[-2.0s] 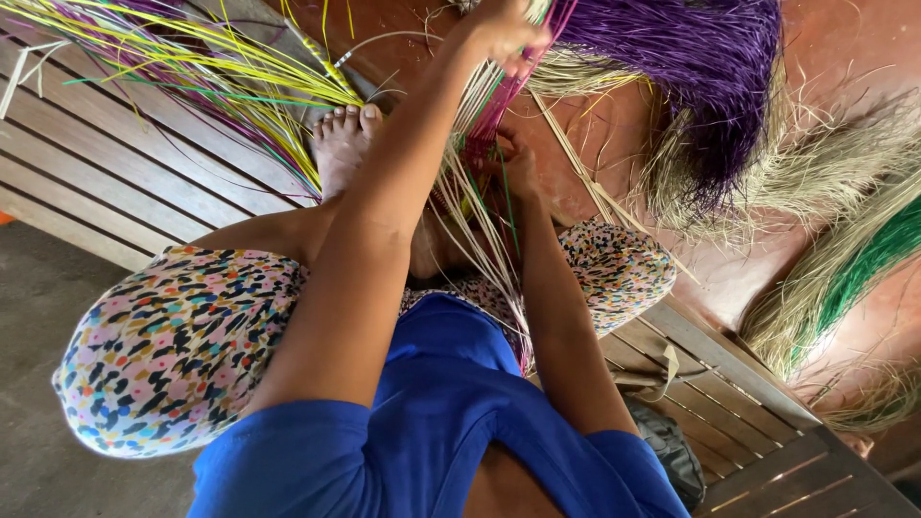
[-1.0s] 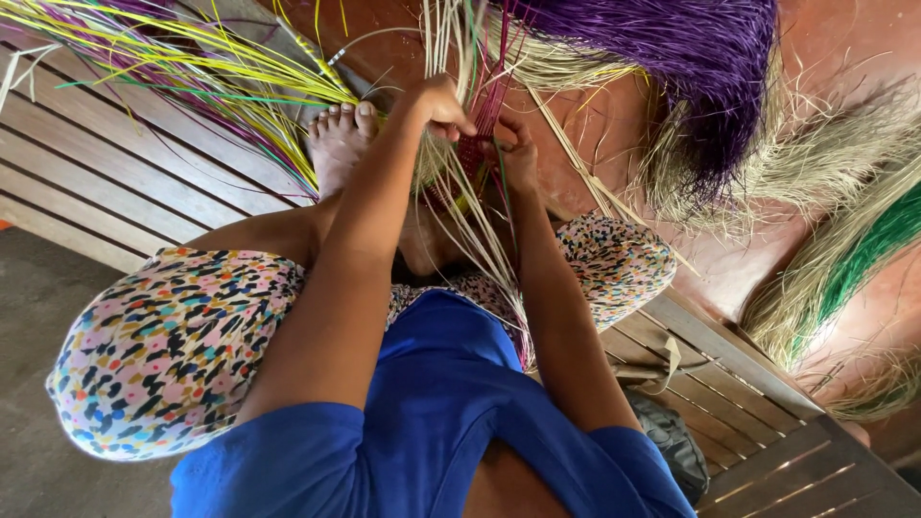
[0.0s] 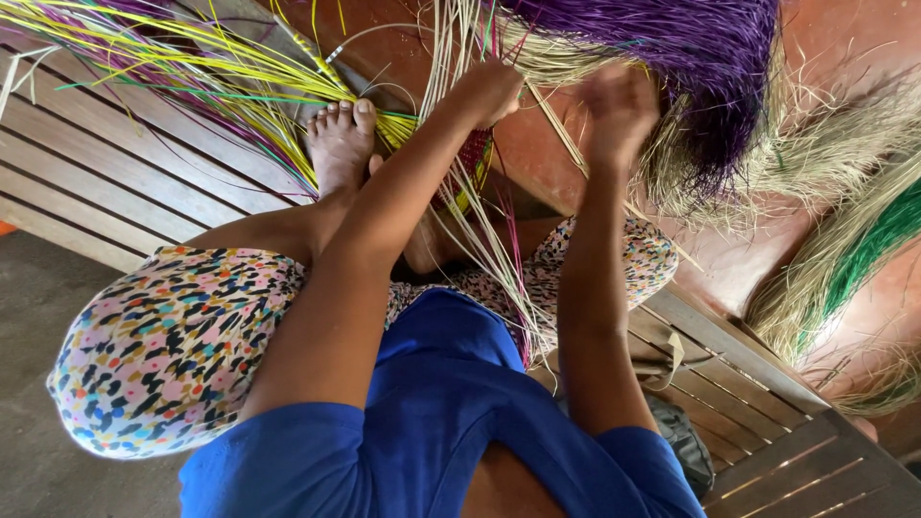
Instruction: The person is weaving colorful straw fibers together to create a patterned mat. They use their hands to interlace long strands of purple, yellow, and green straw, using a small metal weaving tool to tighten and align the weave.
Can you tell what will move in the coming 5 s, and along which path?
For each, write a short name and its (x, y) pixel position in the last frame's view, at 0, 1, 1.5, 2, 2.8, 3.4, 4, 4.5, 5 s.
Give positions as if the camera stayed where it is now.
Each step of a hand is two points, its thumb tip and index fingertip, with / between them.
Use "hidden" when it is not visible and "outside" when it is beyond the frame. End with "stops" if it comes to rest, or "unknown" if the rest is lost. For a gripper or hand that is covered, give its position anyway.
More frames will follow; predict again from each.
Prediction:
partly woven striped straw mat: (463, 158) (457, 167) (457, 168) (457, 170) (455, 166) (458, 164) (461, 162) (456, 169) (466, 186)
single green straw strand: (517, 168) (548, 120) (554, 121) (536, 110) (543, 126) (543, 102) (554, 118) (521, 99) (505, 74)
left hand: (513, 100)/(510, 107) (481, 117)/(486, 120) (476, 125)/(485, 126) (485, 134)/(477, 146) (483, 127)/(489, 134) (483, 130)/(477, 129) (522, 120)/(513, 126) (491, 123)/(490, 125) (652, 96)/(653, 102)
right hand: (597, 97)/(590, 88) (494, 131)/(494, 137) (499, 127)/(495, 138) (494, 126)/(494, 129) (495, 122)/(495, 128) (492, 114)/(491, 121) (503, 119)/(497, 134) (486, 115)/(487, 120) (501, 124)/(499, 125)

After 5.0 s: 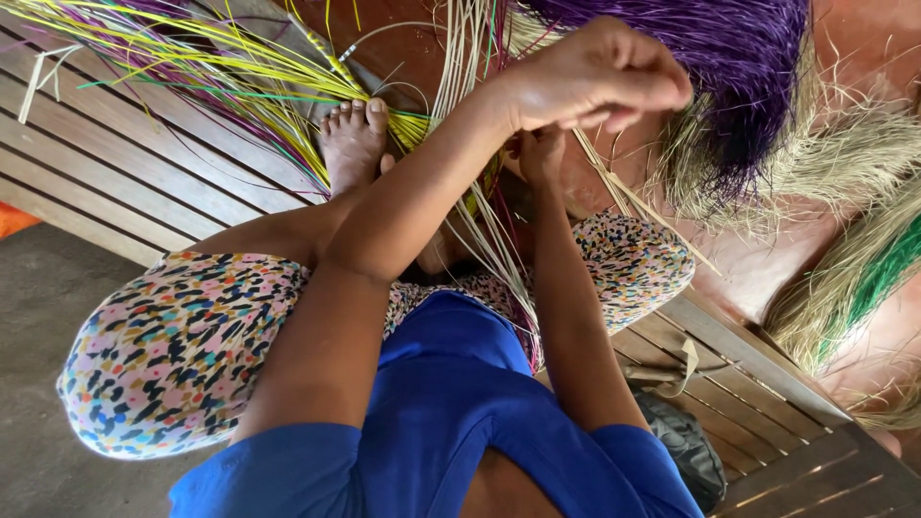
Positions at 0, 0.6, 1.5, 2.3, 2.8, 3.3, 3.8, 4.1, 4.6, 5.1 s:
partly woven striped straw mat: (478, 184) (469, 161) (461, 158) (446, 140) (449, 130) (448, 127) (443, 134) (435, 147) (436, 152) (448, 139)
single green straw strand: (520, 72) (495, 32) (485, 34) (453, 111) (448, 94) (452, 96) (421, 99) (426, 110) (428, 108) (447, 109)
left hand: (668, 96)/(669, 103) (481, 123)/(479, 90) (472, 121)/(473, 114) (409, 74)/(416, 77) (423, 97)/(412, 89) (417, 96)/(418, 91) (387, 57)/(387, 66) (421, 97)/(422, 85) (420, 98)/(421, 102) (429, 102)/(424, 100)
right hand: (514, 122)/(512, 123) (513, 117)/(509, 122) (489, 138)/(495, 120) (496, 126)/(498, 116) (505, 119)/(506, 104) (505, 116)/(504, 99) (486, 80)/(487, 68) (436, 89)/(444, 93) (447, 71)/(455, 73) (437, 149)/(428, 120)

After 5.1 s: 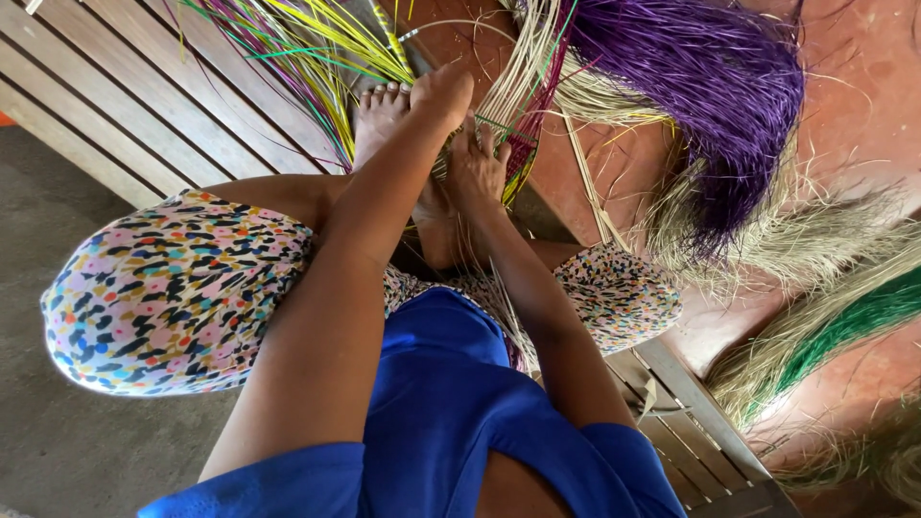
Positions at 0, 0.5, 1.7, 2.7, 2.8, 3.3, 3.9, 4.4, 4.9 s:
partly woven striped straw mat: (475, 151) (473, 145) (475, 160) (476, 179) (478, 177) (465, 180) (469, 174) (470, 174) (482, 167)
single green straw strand: (489, 124) (417, 86) (331, 76) stops
left hand: (464, 111)/(460, 108) (362, 62)/(370, 38) (472, 117)/(483, 106) (461, 127)/(471, 123) (463, 136)/(476, 127) (468, 118)/(471, 124) (463, 115)/(473, 117) (464, 116)/(476, 120) (461, 119)/(486, 105)
right hand: (463, 158)/(461, 128) (451, 147)/(452, 137) (532, 176)/(503, 123) (500, 149)/(508, 120) (490, 120)/(508, 118) (485, 145)/(497, 150) (485, 132)/(503, 133) (492, 119)/(503, 128) (504, 91)/(516, 101)

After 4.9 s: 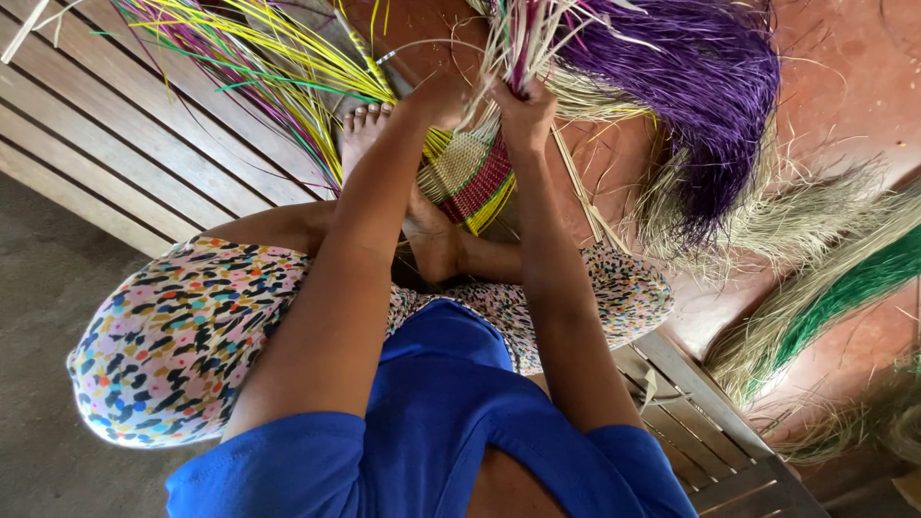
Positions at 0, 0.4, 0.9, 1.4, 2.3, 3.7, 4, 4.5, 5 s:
left hand: (443, 120)/(467, 104) (453, 127)/(465, 118) (445, 120)/(463, 120) (443, 120)/(456, 123) (457, 134)/(481, 102) (478, 144)/(488, 116) (447, 127)/(486, 85) (464, 130)/(480, 119) (485, 137)/(486, 135)
right hand: (485, 89)/(497, 98) (500, 105)/(511, 103) (475, 147)/(489, 149) (472, 142)/(488, 141) (513, 98)/(519, 108) (508, 92)/(520, 100) (488, 137)/(508, 128) (520, 84)/(519, 89) (517, 108)/(527, 103)

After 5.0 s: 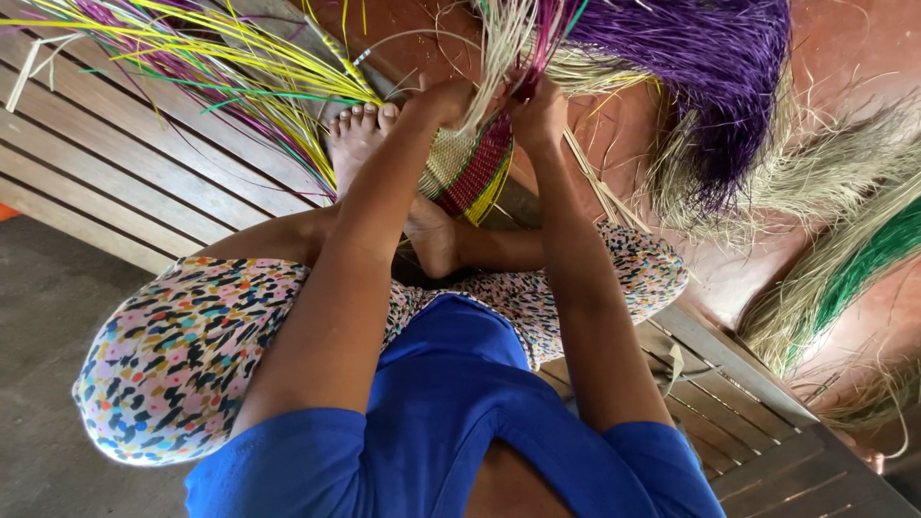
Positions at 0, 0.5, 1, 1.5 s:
left hand: (473, 125)/(474, 122) (456, 109)/(454, 108) (445, 102)/(428, 96) (432, 105)/(431, 110)
right hand: (501, 91)/(510, 85) (478, 132)/(493, 123) (480, 124)/(489, 119) (481, 116)/(491, 110)

